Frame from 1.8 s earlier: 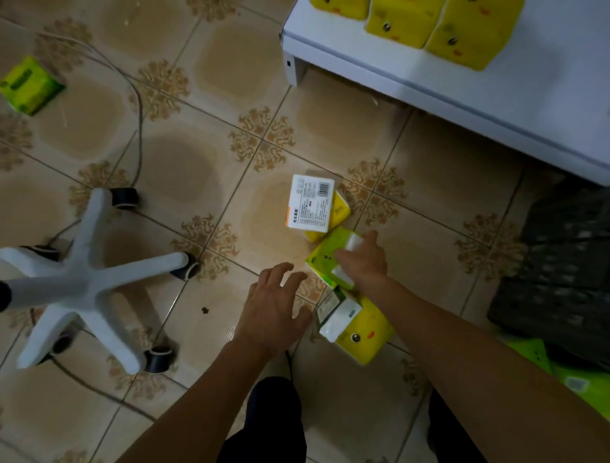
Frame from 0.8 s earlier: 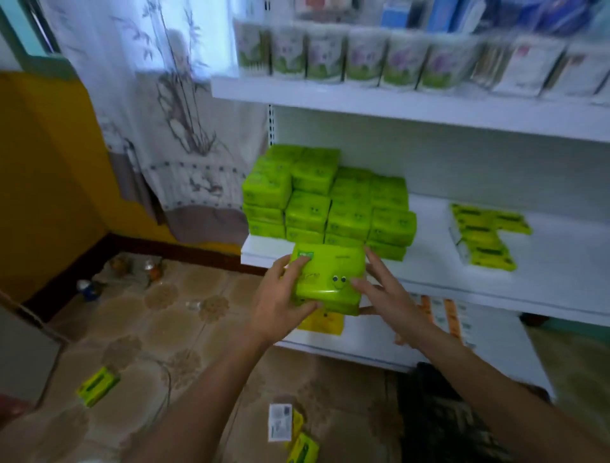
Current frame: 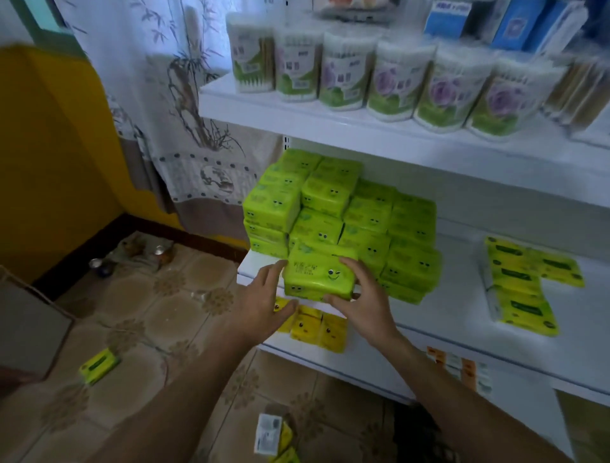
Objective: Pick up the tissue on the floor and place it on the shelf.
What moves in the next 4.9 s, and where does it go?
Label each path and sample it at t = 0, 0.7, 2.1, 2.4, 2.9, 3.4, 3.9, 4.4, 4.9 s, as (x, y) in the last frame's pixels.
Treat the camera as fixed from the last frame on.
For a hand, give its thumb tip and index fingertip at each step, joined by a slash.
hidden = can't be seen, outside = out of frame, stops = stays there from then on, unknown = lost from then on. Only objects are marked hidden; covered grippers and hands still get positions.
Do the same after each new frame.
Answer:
green smiley-face tissue pack: (319, 275) (315, 224) hidden hidden hidden hidden hidden hidden hidden
white and orange Facial tissue pack: (269, 434) (269, 434) (269, 434) (269, 434) (269, 436) (279, 413) (317, 380) (364, 364) (429, 362)
left hand: (300, 301)/(286, 264) (291, 293)/(291, 282) outside/(266, 455) outside outside/(271, 439) (283, 420)/(283, 407) (307, 373)/(310, 374) (363, 380)/(355, 353) (426, 375)/(417, 349)
right hand: (323, 295)/(337, 258) (316, 241)/(332, 215) outside/(330, 434) outside/(310, 456) (287, 446)/(286, 422) (294, 423)/(296, 403) (310, 396)/(323, 376) (365, 381)/(374, 364) (432, 380)/(442, 363)

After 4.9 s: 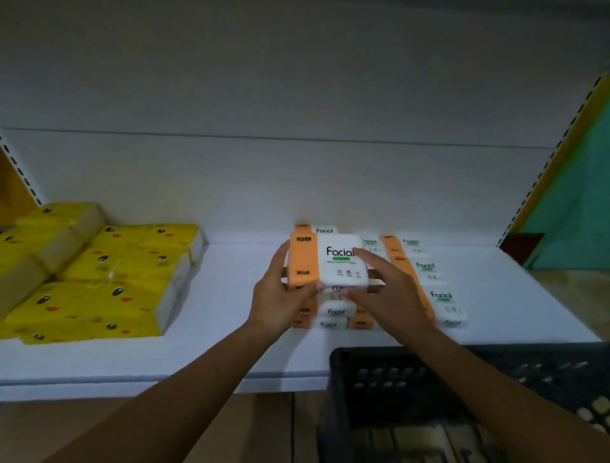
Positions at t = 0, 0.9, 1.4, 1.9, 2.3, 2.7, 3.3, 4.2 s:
white and orange Facial tissue pack: (327, 261) (369, 239) (361, 236) stops
left hand: (321, 281)/(292, 235) (348, 300)/(337, 264) (321, 311)/(312, 281) (109, 426)/(126, 374) outside outside outside outside
right hand: (341, 292)/(351, 248) (382, 251)/(387, 236) (387, 258)/(393, 240) (235, 257)/(243, 229) (36, 440)/(66, 388) outside outside outside

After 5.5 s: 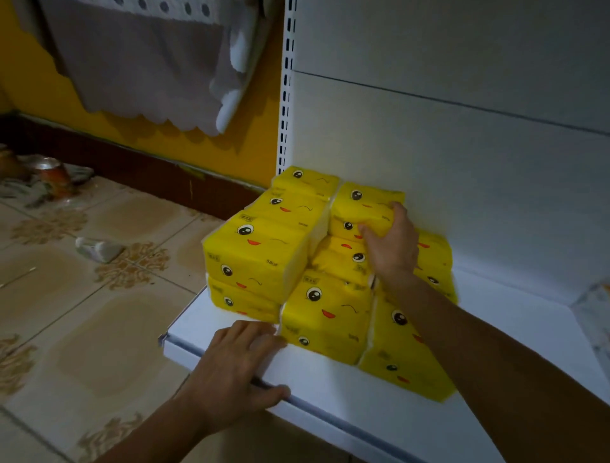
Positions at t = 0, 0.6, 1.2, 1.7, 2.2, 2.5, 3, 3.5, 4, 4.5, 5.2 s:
left hand: (292, 392)/(286, 344) (290, 390)/(284, 340) outside outside outside unknown
right hand: (361, 221)/(395, 201) (357, 219)/(392, 199) (338, 392)/(352, 322) outside outside unknown

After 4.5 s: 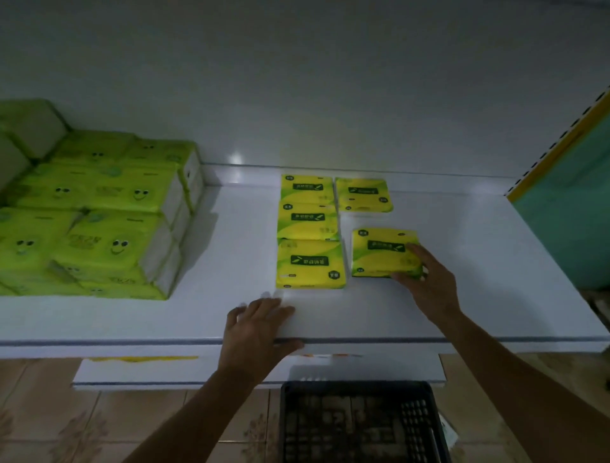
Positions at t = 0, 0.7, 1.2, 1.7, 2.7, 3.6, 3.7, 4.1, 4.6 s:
flat yellow-green tissue pack: (385, 253) (369, 231) (371, 227) stops
yellow winking-face tissue pack: outside outside outside outside outside (130, 443) (125, 428) (137, 380) (150, 325)
left hand: (300, 343)/(289, 320) (302, 346)/(286, 322) (300, 349)/(286, 321) (283, 378)/(277, 353) outside outside/(102, 452) (109, 454)/(97, 437) (117, 402)/(110, 387) (139, 374)/(131, 361)
right hand: (394, 275)/(410, 245) (387, 259)/(402, 240) (368, 263)/(357, 245) (347, 289)/(346, 266) outside outside/(129, 432) (110, 462)/(124, 419) (134, 400)/(144, 373) (150, 340)/(160, 322)

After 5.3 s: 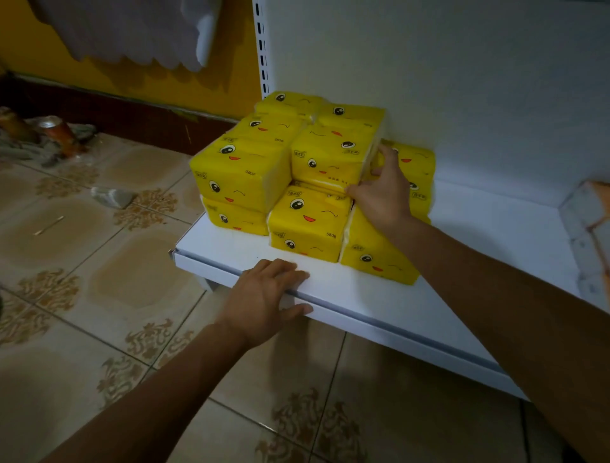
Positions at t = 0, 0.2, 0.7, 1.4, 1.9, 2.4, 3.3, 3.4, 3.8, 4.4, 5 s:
left hand: (312, 306)/(303, 281) (293, 333)/(291, 305) outside outside outside outside unknown
right hand: (344, 187)/(379, 145) (357, 201)/(381, 163) outside/(498, 437) outside outside outside unknown

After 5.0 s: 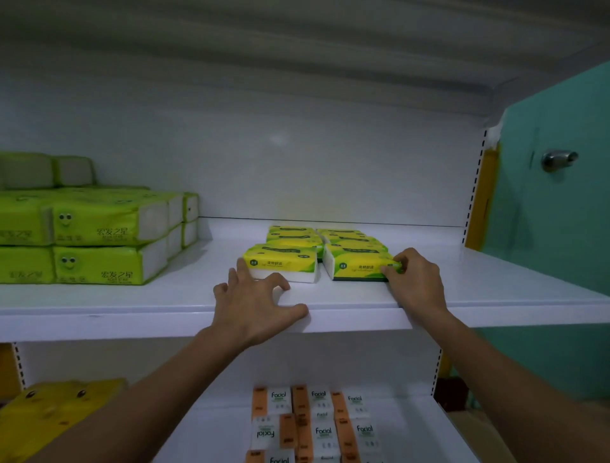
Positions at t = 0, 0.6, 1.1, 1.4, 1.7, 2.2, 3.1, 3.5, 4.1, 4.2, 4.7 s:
flat yellow-green tissue pack: (362, 262) (369, 261) (375, 262) stops
left hand: (310, 305)/(291, 286) (312, 298)/(299, 272) (245, 451)/(271, 367) outside outside outside unknown
right hand: (383, 263)/(394, 259) (396, 264)/(397, 252) (405, 296)/(420, 266) outside/(500, 410) outside outside outside unknown

